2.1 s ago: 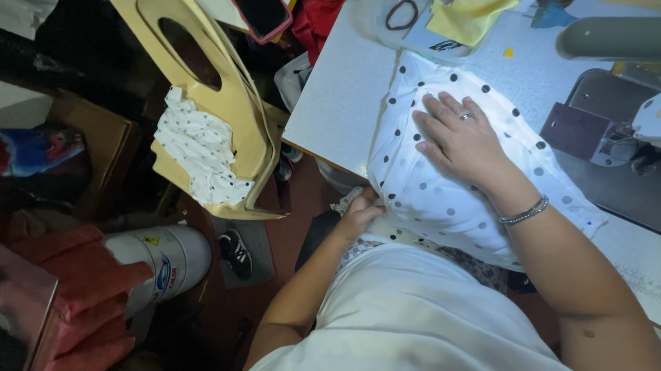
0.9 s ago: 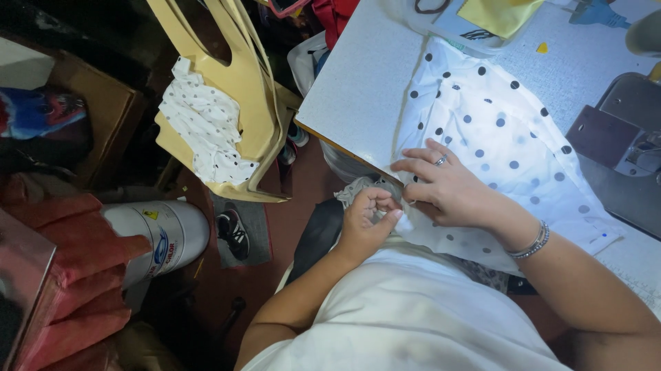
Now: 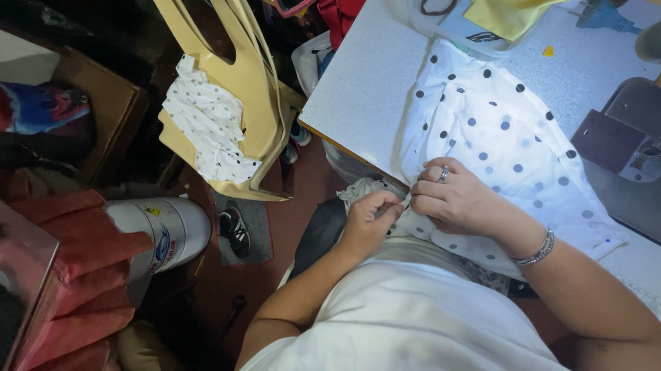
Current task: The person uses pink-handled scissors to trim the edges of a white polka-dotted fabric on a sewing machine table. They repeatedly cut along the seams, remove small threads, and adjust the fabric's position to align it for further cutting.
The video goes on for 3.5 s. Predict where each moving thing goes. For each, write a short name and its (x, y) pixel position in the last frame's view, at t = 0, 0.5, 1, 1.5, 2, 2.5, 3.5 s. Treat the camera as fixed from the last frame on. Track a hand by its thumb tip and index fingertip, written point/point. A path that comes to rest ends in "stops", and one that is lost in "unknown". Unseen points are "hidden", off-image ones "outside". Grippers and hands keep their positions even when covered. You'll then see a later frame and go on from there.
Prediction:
white polka-dotted fabric: (494, 175) (494, 174) (493, 174) (491, 177) (491, 178) (487, 183) (468, 181)
left hand: (402, 205)/(401, 206) (401, 203)/(403, 204) (404, 202)/(406, 200) (377, 181)/(380, 179) (412, 206)/(402, 199) (369, 185)/(368, 190) (392, 193)/(395, 176)
right hand: (415, 199)/(421, 208) (414, 202)/(419, 212) (412, 206)/(418, 212) (443, 190)/(429, 197) (442, 153)/(434, 140) (436, 152)/(433, 127) (601, 218)/(610, 189)

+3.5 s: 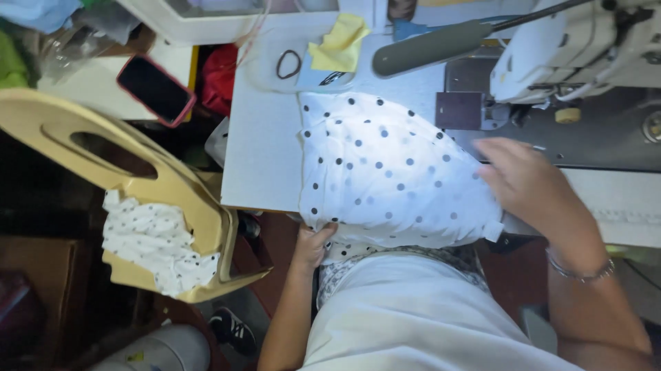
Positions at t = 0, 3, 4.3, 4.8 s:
white polka-dotted fabric: (390, 185) (18, 285) (380, 176) (386, 186)
left hand: (336, 225)/(332, 210) outside (472, 288)/(478, 285) (439, 171)/(454, 151)
right hand: (481, 173)/(476, 148) outside (456, 128)/(442, 121) (465, 123)/(464, 101)

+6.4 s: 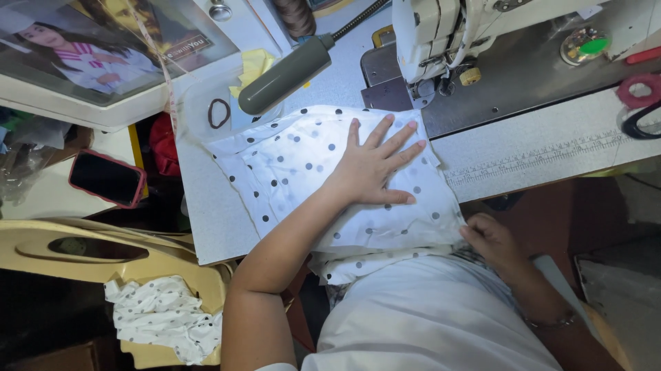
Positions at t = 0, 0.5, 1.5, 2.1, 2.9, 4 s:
white polka-dotted fabric: (351, 200) (354, 200) (349, 195) (358, 190) (360, 195) (372, 193)
left hand: (416, 199)/(424, 144) (429, 226)/(445, 170) (295, 177)/(286, 145) (284, 190)/(268, 169) (277, 202)/(257, 193) (311, 185)/(290, 157)
right hand: (462, 224)/(463, 232) (479, 238)/(474, 232) (429, 188)/(427, 152) (460, 166)/(452, 148) (460, 158)/(464, 149) (470, 161)/(473, 155)

